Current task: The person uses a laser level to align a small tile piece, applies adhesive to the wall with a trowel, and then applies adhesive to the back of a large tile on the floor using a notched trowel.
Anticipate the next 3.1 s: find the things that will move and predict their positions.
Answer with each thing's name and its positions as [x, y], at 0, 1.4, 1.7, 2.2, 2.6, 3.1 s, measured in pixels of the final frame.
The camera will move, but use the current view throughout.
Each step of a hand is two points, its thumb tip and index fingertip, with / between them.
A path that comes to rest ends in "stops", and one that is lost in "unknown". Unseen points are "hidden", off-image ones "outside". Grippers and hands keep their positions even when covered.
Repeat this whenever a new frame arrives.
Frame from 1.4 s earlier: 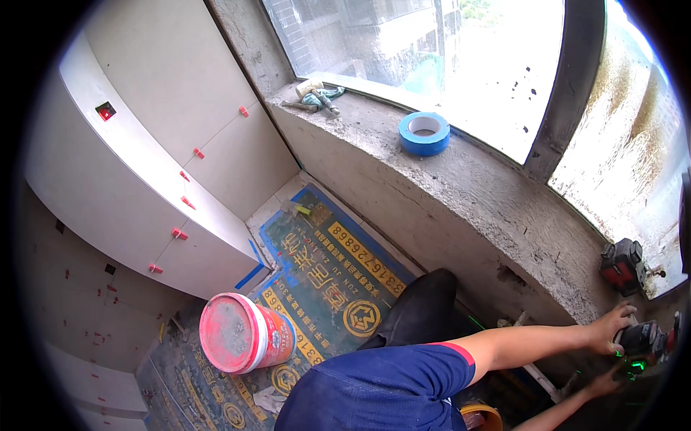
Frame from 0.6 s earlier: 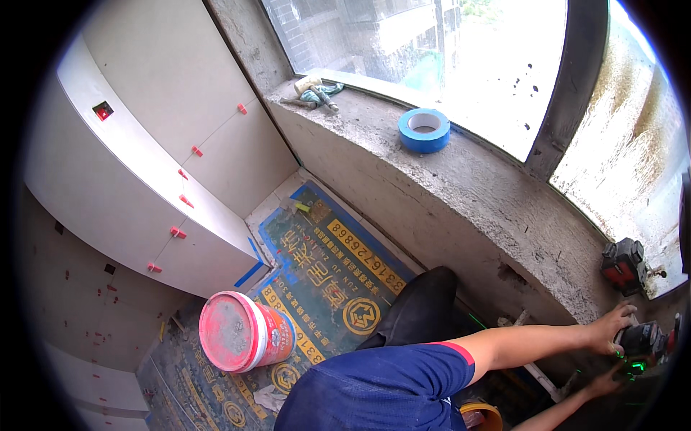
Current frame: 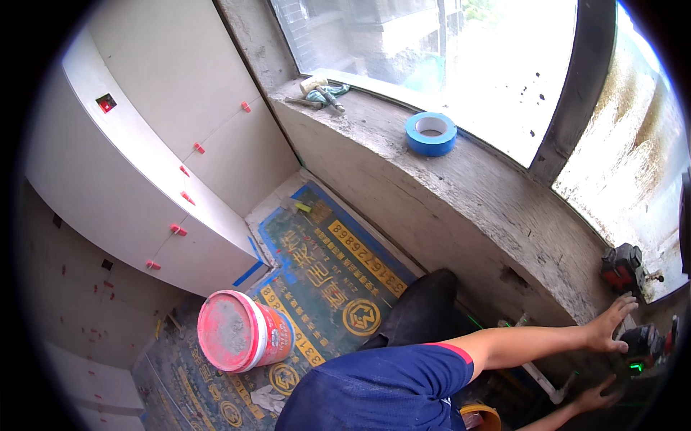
left hand: [618, 353]/[632, 303] [396, 224]/[400, 201] [479, 219]/[484, 195] [382, 290]/[375, 257] [224, 345]/[214, 359] [211, 365]/[213, 365]
right hand: [617, 375]/[627, 378] [497, 370]/[510, 359] outside [523, 316]/[539, 294] [483, 225]/[492, 200] [479, 224]/[492, 199]

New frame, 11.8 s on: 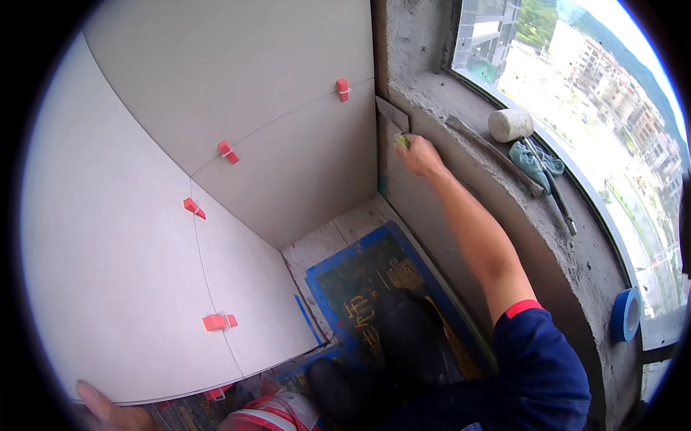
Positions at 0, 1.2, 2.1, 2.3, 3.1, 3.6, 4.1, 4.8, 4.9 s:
white bucket with pink lid: [270, 415] outside [239, 422] [237, 422] hidden hidden hidden hidden hidden
trowel with yellow-green handle: [395, 124] [400, 327] [428, 416] [477, 430] hidden outside outside stops
left hand: [77, 379]/[72, 372] outside outside outside [356, 392]/[358, 382] [456, 429]/[454, 422] [472, 424]/[470, 418] outside outside
right hand: [393, 146]/[401, 148] [378, 342]/[391, 339] [418, 404]/[429, 402] [454, 410]/[464, 408] outside outside outside outside outside

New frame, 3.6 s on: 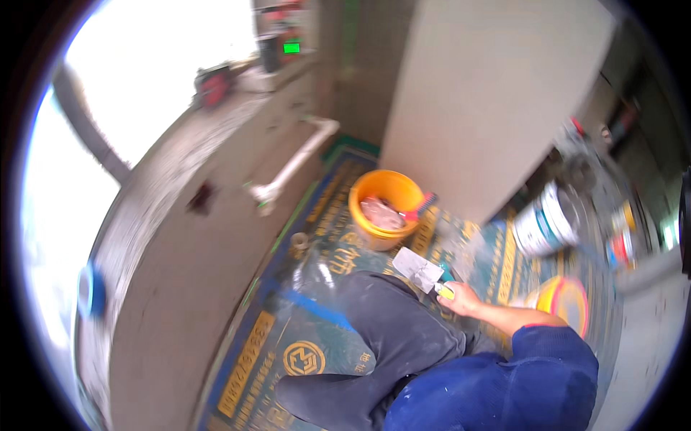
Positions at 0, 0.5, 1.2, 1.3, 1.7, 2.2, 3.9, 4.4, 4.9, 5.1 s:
trowel with yellow-green handle: [425, 276] [495, 319] [490, 330] stops
teal tile suction vibrator: [446, 272] [446, 272] [448, 279] [457, 266] [498, 256] stops
yellow bucket with pink-rimmed lid: [556, 306] [556, 306] [556, 306] [556, 306] [556, 306] [552, 318] [550, 323] [552, 323] [569, 315] [581, 312]
left hand: [298, 361]/[296, 359] [297, 329]/[294, 330] [357, 317]/[351, 314] [355, 316]/[348, 315] [347, 316]/[342, 318] [365, 315]/[358, 315] outside outside outside outside
right hand: [442, 298]/[447, 289] [487, 337]/[494, 337] [453, 291]/[457, 279] [460, 277]/[463, 264] [508, 256]/[507, 253] [551, 311]/[570, 301] [531, 314]/[529, 309] [510, 325]/[516, 318] [573, 330]/[572, 337] [569, 327]/[573, 336]

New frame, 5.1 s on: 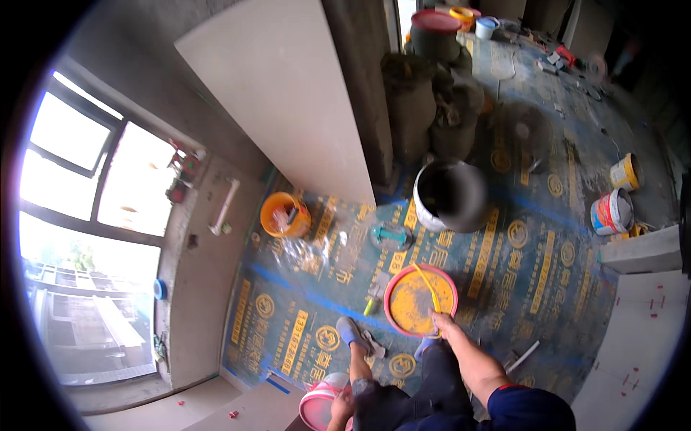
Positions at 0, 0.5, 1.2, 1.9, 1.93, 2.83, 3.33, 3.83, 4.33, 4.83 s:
yellow bucket with pink-rimmed lid: [420, 300] [482, 306] [535, 316] [513, 296] stops
large beige tile: [286, 102] [286, 102] [286, 102] [286, 102] [286, 102] [269, 134] [229, 177] [226, 178] [275, 186] [237, 270]
left hand: [353, 395]/[349, 393] [324, 414]/[321, 416] [308, 406]/[304, 406] [212, 137]/[215, 141] [205, 125]/[207, 129] [160, 114]/[177, 110] [153, 152]/[159, 149] [150, 147]/[156, 144] [145, 117]/[150, 122] [124, 175]/[131, 169]
right hand: [427, 308]/[432, 317] [492, 311]/[495, 317] [518, 326]/[523, 326] [414, 181]/[417, 174] [409, 166]/[411, 165] [367, 137]/[353, 150] [296, 150]/[296, 160] [331, 160]/[326, 160] [429, 198]/[418, 214] [488, 258]/[480, 269]

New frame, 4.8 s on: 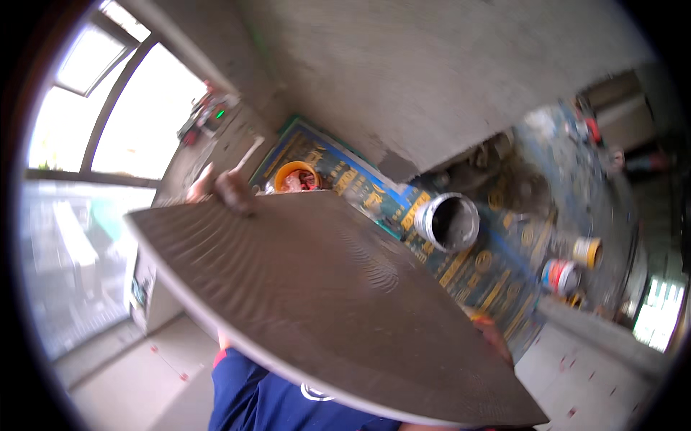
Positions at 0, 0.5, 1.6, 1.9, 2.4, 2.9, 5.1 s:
large beige tile: [329, 291] [332, 304] [334, 283] [332, 283] [330, 275] [335, 275] hidden
left hand: [204, 167]/[228, 175] [191, 220]/[216, 220] [226, 195]/[246, 220] [228, 195]/[248, 217] [230, 194]/[251, 214] [238, 199]/[255, 221] [315, 369]/[324, 367]
right hand: [484, 324]/[475, 323] [451, 332]/[446, 335] [432, 321]/[425, 325] [431, 326]/[424, 327] [438, 329]/[432, 321] [444, 322]/[436, 314] unknown

